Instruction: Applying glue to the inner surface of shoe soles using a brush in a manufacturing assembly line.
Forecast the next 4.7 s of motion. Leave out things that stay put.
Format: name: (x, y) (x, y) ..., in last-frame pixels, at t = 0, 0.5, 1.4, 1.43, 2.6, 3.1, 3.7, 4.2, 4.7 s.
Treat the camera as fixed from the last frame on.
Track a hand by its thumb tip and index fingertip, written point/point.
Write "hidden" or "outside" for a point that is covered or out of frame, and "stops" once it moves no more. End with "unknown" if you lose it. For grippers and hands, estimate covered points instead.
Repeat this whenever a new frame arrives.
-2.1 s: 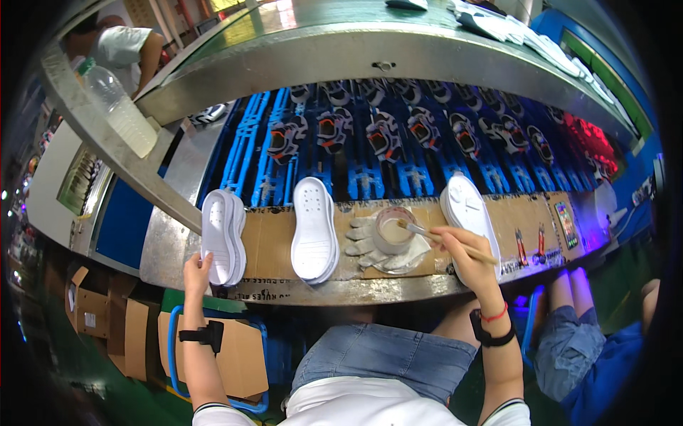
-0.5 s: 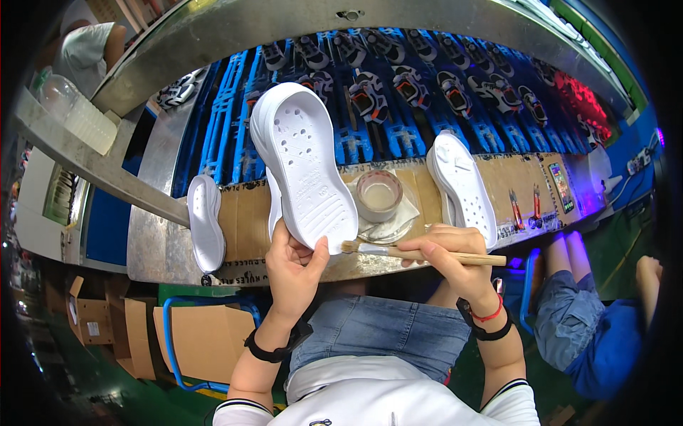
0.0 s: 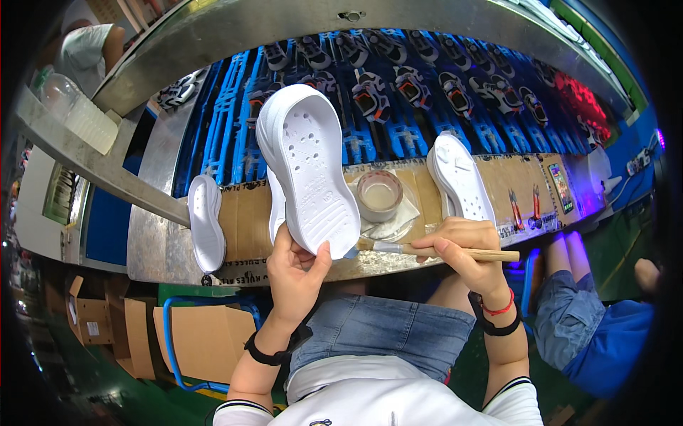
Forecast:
wooden-handled glue brush: (438, 250) (507, 241) (449, 264) (449, 265) (423, 284) (430, 281) (494, 280) (453, 280) (436, 284)
white shoe sole: (309, 173) (377, 6) hidden hidden hidden hidden outside stops
white shoe sole: (275, 208) (275, 208) (271, 195) (270, 190) (315, 182) (317, 178) outside stops
left hand: (328, 244)/(311, 219) (381, 21)/(369, 11) (251, 224)/(253, 221) (251, 223)/(250, 217) (328, 260)/(304, 226) (328, 255)/(303, 222) outside (225, 216)/(200, 194) (249, 234)/(233, 206)
right hand: (434, 245)/(420, 245) (529, 246)/(504, 232) (468, 259)/(444, 253) (468, 259)/(444, 253) (429, 276)/(413, 274) (437, 270)/(422, 267) (499, 275)/(475, 266) (458, 271)/(436, 265) (440, 277)/(420, 271)

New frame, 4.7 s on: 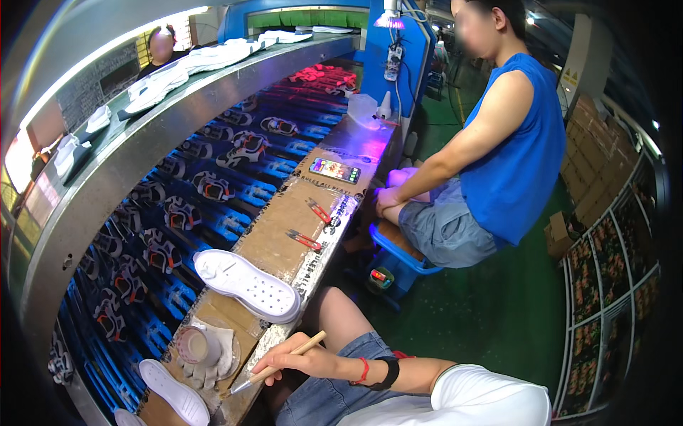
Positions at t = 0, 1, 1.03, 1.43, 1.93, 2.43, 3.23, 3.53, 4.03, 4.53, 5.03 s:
wooden-handled glue brush: (275, 366) (276, 352) (273, 352) (266, 375) (259, 371) (256, 368) (253, 376) (259, 364) (275, 329) (213, 324) (210, 327)
white shoe sole: (127, 419) (164, 375) (163, 374) (159, 369) (160, 370) (160, 371) (159, 368) (157, 358) (61, 167) stops
left hand: outside/(144, 417) (207, 407)/(185, 397) (208, 406)/(185, 396) (210, 403)/(187, 394) (213, 405)/(188, 395) (212, 407)/(188, 397) (208, 405)/(183, 396) (203, 399)/(170, 392) (32, 202)/(40, 198) (199, 416)/(180, 417) (195, 423)/(185, 416)
right hand: (270, 362)/(256, 370) (269, 346)/(257, 356) (270, 343)/(257, 353) (260, 367)/(253, 375) (253, 364)/(247, 373) (251, 360)/(246, 369) (249, 366)/(242, 375) (255, 356)/(249, 366) (286, 312)/(266, 324) (203, 324)/(202, 326) (199, 328)/(200, 331)

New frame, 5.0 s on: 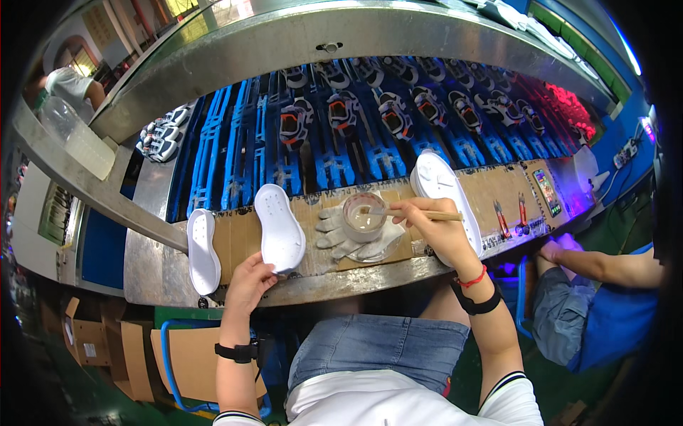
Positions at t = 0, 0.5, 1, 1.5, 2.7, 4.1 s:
wooden-handled glue brush: (412, 214) (418, 221) (406, 278) (404, 280) (479, 262) (403, 302)
white shoe sole: (279, 228) (269, 213) (286, 197) (291, 195) outside hidden
white shoe sole: (203, 251) (203, 251) (203, 251) (203, 251) hidden (280, 223)
left hand: (271, 267)/(266, 253) (289, 262)/(279, 235) (316, 269)/(293, 235) (316, 270)/(293, 236) outside (303, 283)/(294, 263)
right hand: (404, 207)/(394, 208) (417, 212)/(403, 213) (409, 268)/(390, 268) (408, 268)/(391, 270) (501, 261)/(474, 252) (412, 294)/(391, 292)

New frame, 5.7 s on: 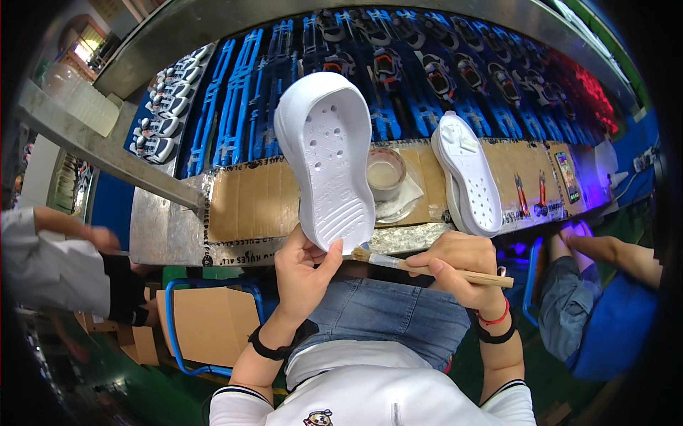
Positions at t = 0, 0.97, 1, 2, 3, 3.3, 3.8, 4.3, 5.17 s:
wooden-handled glue brush: (432, 269) (513, 240) (512, 238) (484, 182) (483, 178) (483, 178) (486, 186) (480, 180) (479, 182)
white shoe sole: (328, 163) outside outside hidden hidden hidden hidden hidden hidden
left hand: (341, 243)/(332, 220) (358, 11)/(367, 13) (353, 61)/(359, 57) (275, 225)/(266, 215) stops
right hand: (438, 260)/(421, 260) (520, 229)/(501, 221) (518, 228)/(501, 221) (504, 199)/(495, 187) (498, 194)/(493, 184) (495, 195)/(491, 184) (503, 201)/(498, 190) (493, 200)/(492, 188) (490, 209)/(488, 190)

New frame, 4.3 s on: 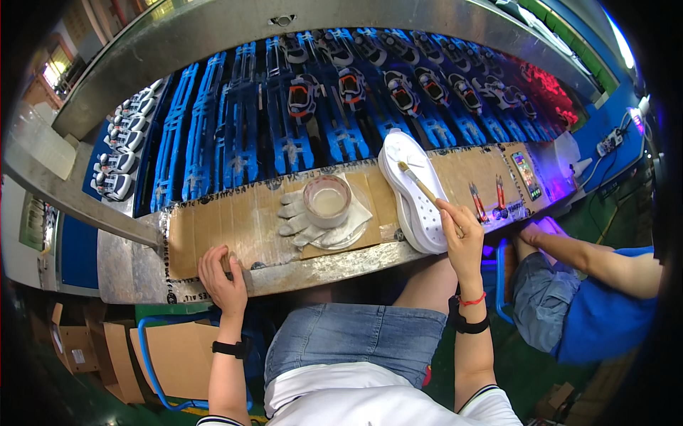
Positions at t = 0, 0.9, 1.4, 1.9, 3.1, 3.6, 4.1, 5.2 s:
right hand: (445, 213)/(443, 202) (442, 223)/(438, 204) (457, 217)/(453, 205) (447, 218)/(447, 205) (454, 210)/(454, 204) (445, 215)/(440, 196) (455, 207)/(453, 191) (433, 205)/(426, 186)

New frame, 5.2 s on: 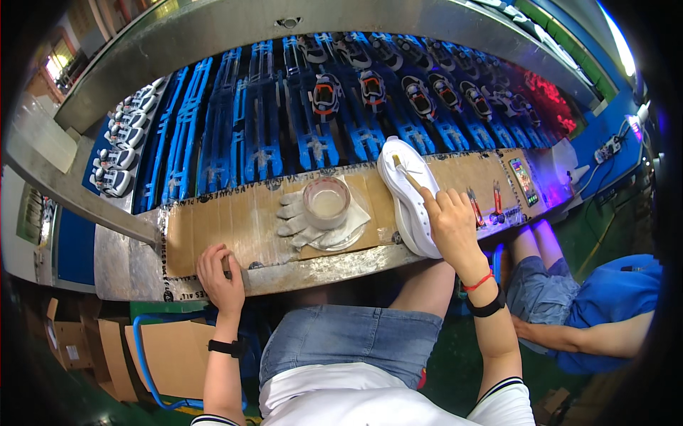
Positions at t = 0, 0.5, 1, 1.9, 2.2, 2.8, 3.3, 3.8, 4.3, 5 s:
wooden-handled glue brush: (420, 189) (430, 182) (449, 183) (428, 182) (420, 188) (445, 178) (424, 191) (433, 187) (424, 195) (421, 195)
right hand: (432, 207)/(426, 188) (449, 200)/(448, 190) (460, 198)/(459, 186) (446, 200)/(446, 187) (437, 209)/(434, 191) (462, 199)/(461, 191) (438, 205)/(439, 197) (449, 210)/(448, 196) (444, 226)/(435, 199) (440, 226)/(430, 199)

